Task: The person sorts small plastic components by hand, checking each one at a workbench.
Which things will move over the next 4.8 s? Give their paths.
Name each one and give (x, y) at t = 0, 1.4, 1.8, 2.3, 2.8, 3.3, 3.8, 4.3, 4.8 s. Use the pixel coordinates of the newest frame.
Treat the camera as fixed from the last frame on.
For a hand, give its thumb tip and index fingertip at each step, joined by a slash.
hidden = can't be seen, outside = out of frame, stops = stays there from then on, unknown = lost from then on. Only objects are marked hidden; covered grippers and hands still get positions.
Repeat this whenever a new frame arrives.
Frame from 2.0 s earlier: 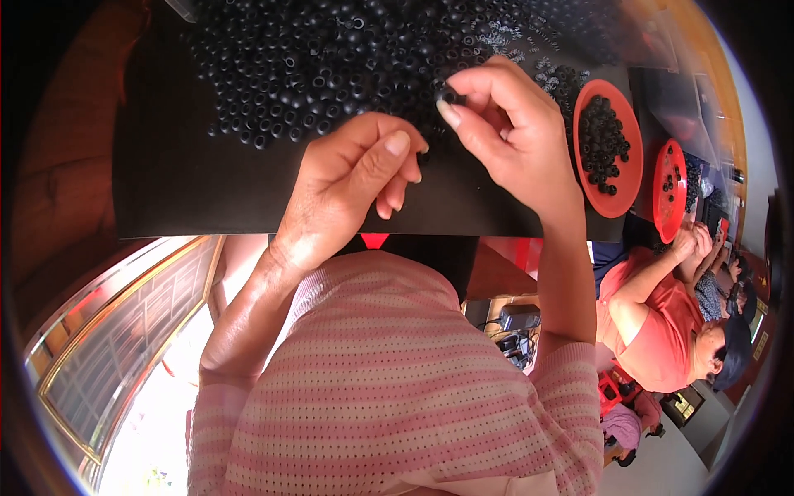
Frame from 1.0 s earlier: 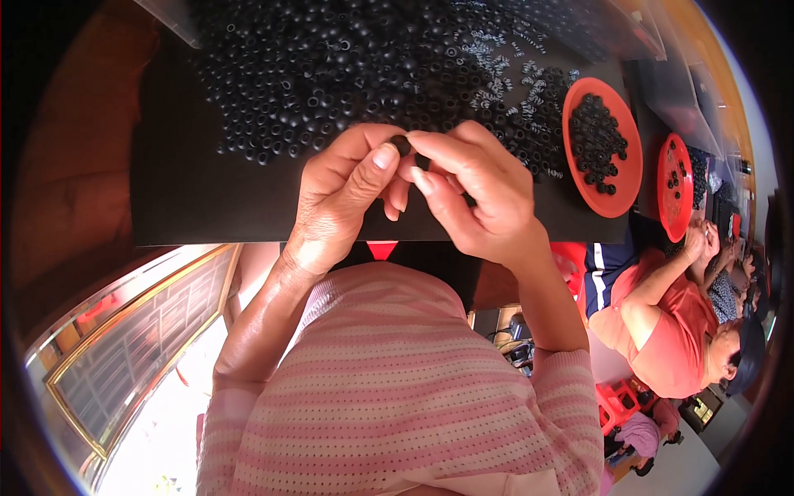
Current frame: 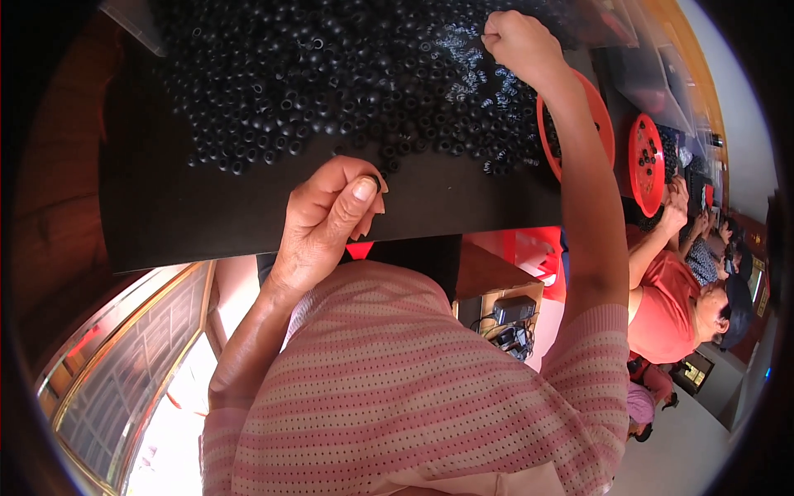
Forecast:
black plastic bead shell: (373, 182) (380, 186) (388, 179) (390, 190) (361, 197) (366, 195) (363, 195) (354, 189) (378, 184)
small black plastic insert: hidden hidden hidden hidden hidden hidden hidden (372, 156) (399, 186)
left hand: (367, 179)/(381, 190) (360, 167)/(388, 188) (360, 157)/(398, 185) (364, 169)/(393, 192) (340, 178)/(364, 198) (349, 181)/(372, 198) (346, 184)/(371, 202) (332, 173)/(365, 188) (356, 168)/(389, 186)
right hand: (492, 36)/(496, 34) (395, 186)/(389, 178) (402, 179)/(390, 165) (396, 194)/(387, 162) (377, 113)/(366, 103) (367, 115)/(359, 105) (362, 123)/(360, 114) (390, 166)/(373, 154) (416, 186)/(411, 180)

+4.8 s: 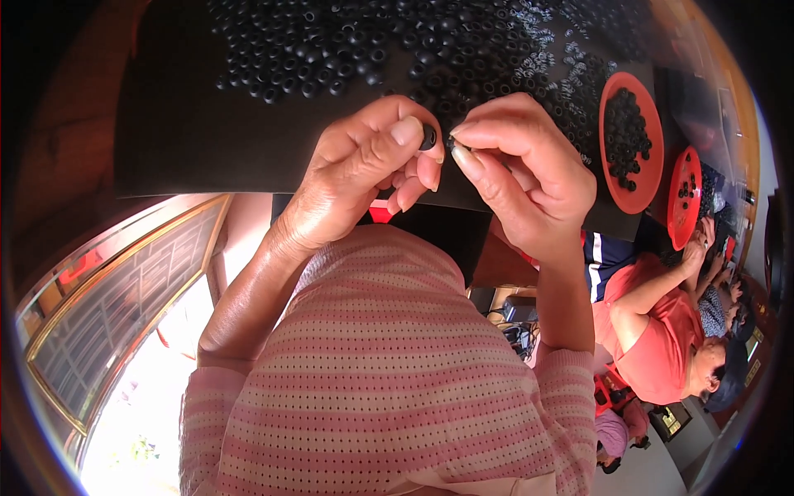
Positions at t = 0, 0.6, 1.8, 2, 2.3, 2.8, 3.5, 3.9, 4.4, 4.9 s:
black plastic bead shell: (427, 136) (452, 145) hidden hidden (479, 130) (465, 135) (479, 202) (490, 203) hidden hidden
small black plastic insert: (452, 143) (470, 148) hidden hidden (491, 140) (475, 141) hidden hidden hidden hidden
left hand: (407, 111)/(437, 142) (437, 124)/(455, 147) (480, 107)/(476, 127) (465, 113)/(474, 117) (472, 104)/(480, 138) (458, 111)/(461, 140) (477, 160)/(462, 196) (491, 163)/(456, 204) (419, 116)/(398, 171) (434, 129)/(408, 177)
right hand: (468, 148)/(467, 138) (478, 156)/(484, 138) (534, 173)/(544, 170) (510, 176)/(521, 173) (486, 157)/(505, 144) (475, 155)/(492, 131) (457, 207)/(491, 185) (478, 204)/(511, 194) (649, 152)/(652, 147) (571, 365)/(604, 350)

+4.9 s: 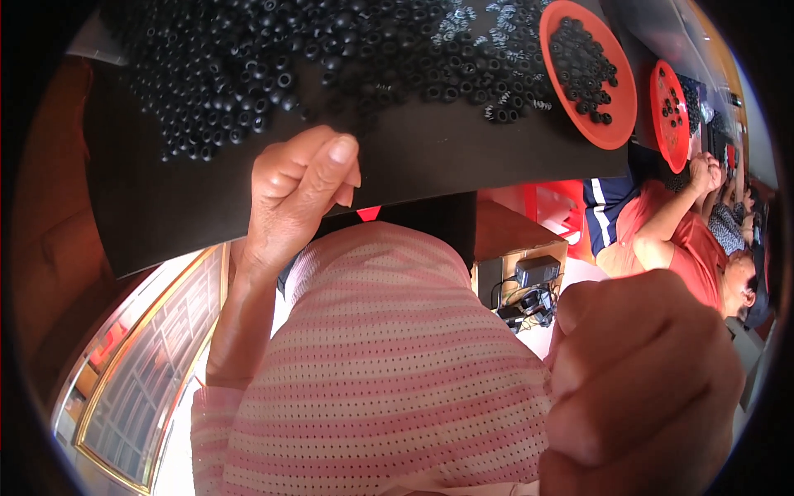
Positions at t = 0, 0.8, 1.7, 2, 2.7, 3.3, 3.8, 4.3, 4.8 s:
black plastic bead shell: hidden hidden (392, 94) (394, 109) (367, 158) (331, 139) (317, 142) (326, 145) (334, 151)
small metal spring: hidden hidden hidden hidden hidden (356, 117) (317, 136) (330, 147) (339, 153)
left hand: (350, 136)/(349, 188) (397, 192)/(362, 208) (397, 188)/(368, 201) (349, 150)/(363, 174) (357, 153)/(373, 165) (304, 128)/(348, 143) (288, 132)/(339, 142) (298, 132)/(344, 150) (309, 141)/(349, 156)
right hand: (532, 361)/(567, 342) (416, 75)/(411, 59) (412, 98)/(394, 80) (399, 131)/(393, 101) (417, 82)/(416, 75) (364, 112)/(361, 107) (332, 132)/(321, 128) (411, 80)/(402, 51) (459, 16)/outside

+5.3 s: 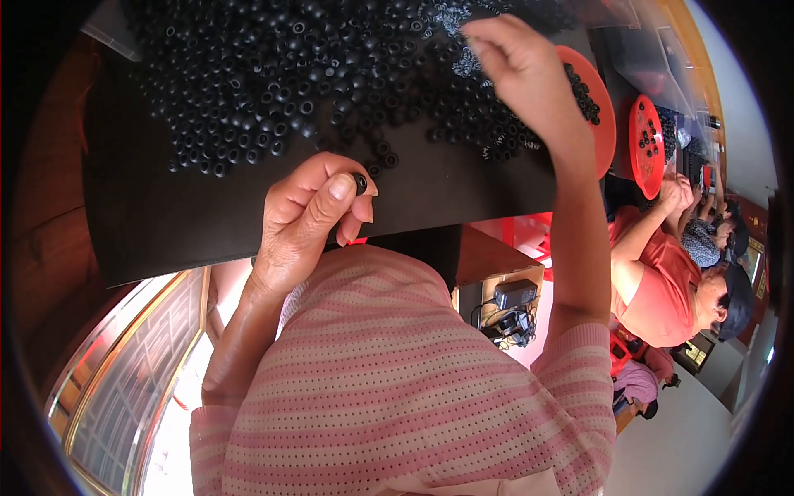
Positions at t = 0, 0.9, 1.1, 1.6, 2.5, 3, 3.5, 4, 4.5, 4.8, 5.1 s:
black plastic bead shell: (359, 184) (361, 183) (364, 183) (345, 185) (380, 160) (372, 167) (371, 172) (378, 180) (389, 199) (384, 206) (389, 202)
small metal spring: (363, 183) (365, 185) (368, 185) hidden hidden (375, 168) hidden hidden hidden hidden hidden
small black plastic insert: hidden hidden hidden hidden (417, 109) (396, 157) (386, 171) (391, 177) (396, 199) hidden hidden
left hand: (341, 170)/(368, 187) (344, 172)/(371, 186) (346, 173)/(373, 187) (330, 177)/(357, 181) (365, 145)/(390, 160) (345, 147)/(384, 171) (342, 155)/(381, 167) (354, 165)/(384, 183) (368, 175)/(381, 206) (362, 174)/(366, 219) (374, 174)/(370, 216)
right hand: (478, 46)/(467, 33) (454, 65)/(446, 58) (460, 63)/(455, 58) (441, 65)/(432, 59) (427, 121)/(426, 110) (402, 160)/(398, 146) (392, 175)/(390, 160) (391, 183)/(394, 162) (385, 218)/(390, 177) (377, 227)/(376, 185) (383, 221)/(388, 184)

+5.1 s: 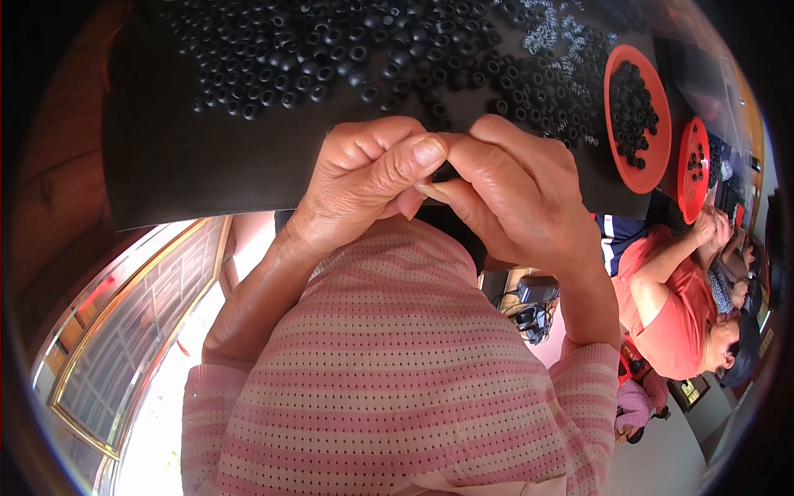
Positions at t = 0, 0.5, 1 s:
left hand: (430, 135)/(415, 183) (428, 142)/(427, 194) (443, 154)/(413, 213)
right hand: (429, 191)/(442, 150) (423, 198)/(444, 170) (639, 122)/(648, 107)

